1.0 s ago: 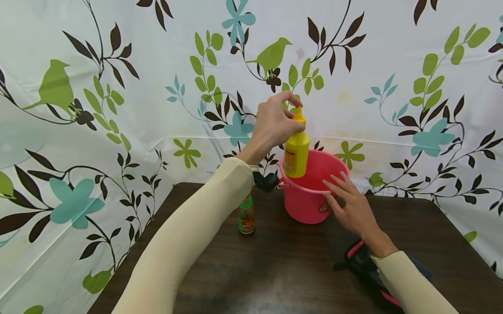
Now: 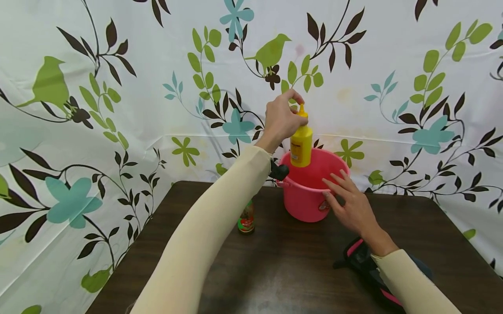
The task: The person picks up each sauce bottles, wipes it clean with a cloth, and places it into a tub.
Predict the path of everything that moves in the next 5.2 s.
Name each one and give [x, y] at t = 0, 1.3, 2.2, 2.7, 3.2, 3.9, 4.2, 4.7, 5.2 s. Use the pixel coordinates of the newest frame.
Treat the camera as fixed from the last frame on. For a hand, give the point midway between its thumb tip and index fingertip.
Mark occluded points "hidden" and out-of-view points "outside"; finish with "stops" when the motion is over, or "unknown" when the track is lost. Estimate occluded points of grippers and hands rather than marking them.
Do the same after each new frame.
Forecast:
yellow squeeze bottle: [301, 141] [295, 174] [291, 178] stops
green-labelled sauce bottle with yellow cap: [247, 217] [247, 217] [247, 217] [247, 217] [247, 217] [236, 211] [235, 211] [237, 211] [247, 215]
left hand: [297, 112] [289, 158] [287, 142] [284, 146] [266, 164] [239, 189] [236, 192] [237, 193] [250, 196]
right hand: [317, 188] [316, 189] [315, 189] [312, 191] [303, 203] [273, 228] [263, 240] [266, 237] [280, 224]

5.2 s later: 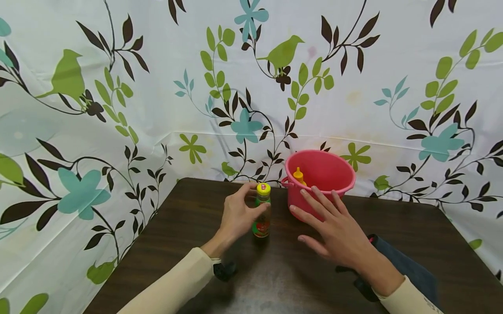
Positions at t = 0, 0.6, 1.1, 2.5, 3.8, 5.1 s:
green-labelled sauce bottle with yellow cap: [262, 214] [286, 238] [288, 244] [292, 233] [292, 233] [282, 247]
dark grey and pink cloth: [403, 269] [403, 269] [403, 269] [403, 269] [382, 274] hidden
left hand: [257, 196] [284, 222] [285, 229] [307, 235] [306, 231] [288, 221]
right hand: [288, 225] [324, 233] [331, 249] [351, 267] [364, 246] unknown

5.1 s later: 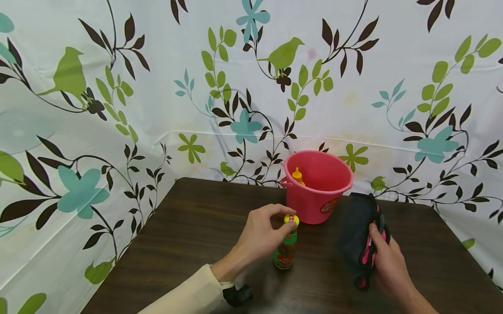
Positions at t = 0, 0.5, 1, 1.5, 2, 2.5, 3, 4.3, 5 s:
dark grey and pink cloth: hidden [320, 242] [310, 241] [309, 239] [308, 238] [308, 249] [304, 261] [310, 242] [317, 218]

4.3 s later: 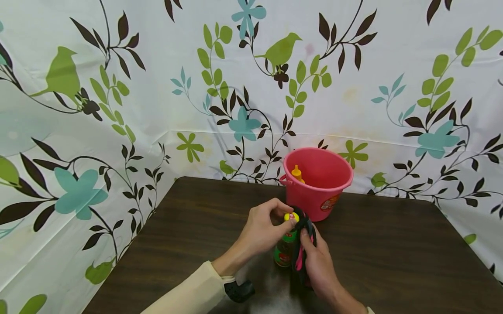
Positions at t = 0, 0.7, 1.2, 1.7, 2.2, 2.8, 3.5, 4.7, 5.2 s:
dark grey and pink cloth: [303, 244] [306, 219] [307, 223] [304, 230] [297, 235] [299, 251] [301, 265] [305, 233] [307, 216]
right hand: [292, 222] [303, 209] [302, 210] [297, 209] [289, 213] [288, 226] [288, 239] [298, 212] [305, 205]

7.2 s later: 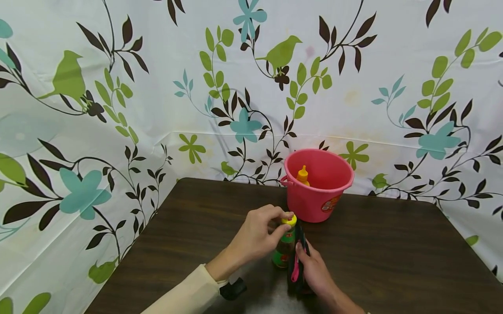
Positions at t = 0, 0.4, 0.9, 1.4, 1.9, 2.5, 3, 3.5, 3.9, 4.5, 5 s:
dark grey and pink cloth: [298, 260] [297, 260] [303, 235] [304, 220] [305, 224] [299, 233] [294, 233] [293, 242] [297, 256] [299, 263] [301, 246]
right hand: [288, 236] [286, 239] [295, 217] [301, 210] [300, 213] [290, 216] [285, 215] [285, 219] [287, 234] [286, 244] [291, 227]

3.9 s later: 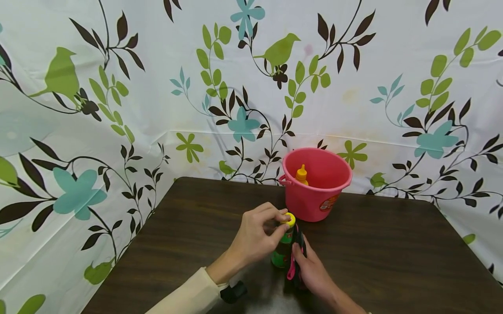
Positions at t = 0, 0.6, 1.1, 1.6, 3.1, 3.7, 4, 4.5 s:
dark grey and pink cloth: [296, 256] [297, 263] [300, 246] [307, 219] [297, 235] [295, 243] [298, 252] [298, 258]
right hand: [285, 234] [284, 244] [289, 227] [305, 211] [285, 214] [284, 219] [283, 228] [287, 235]

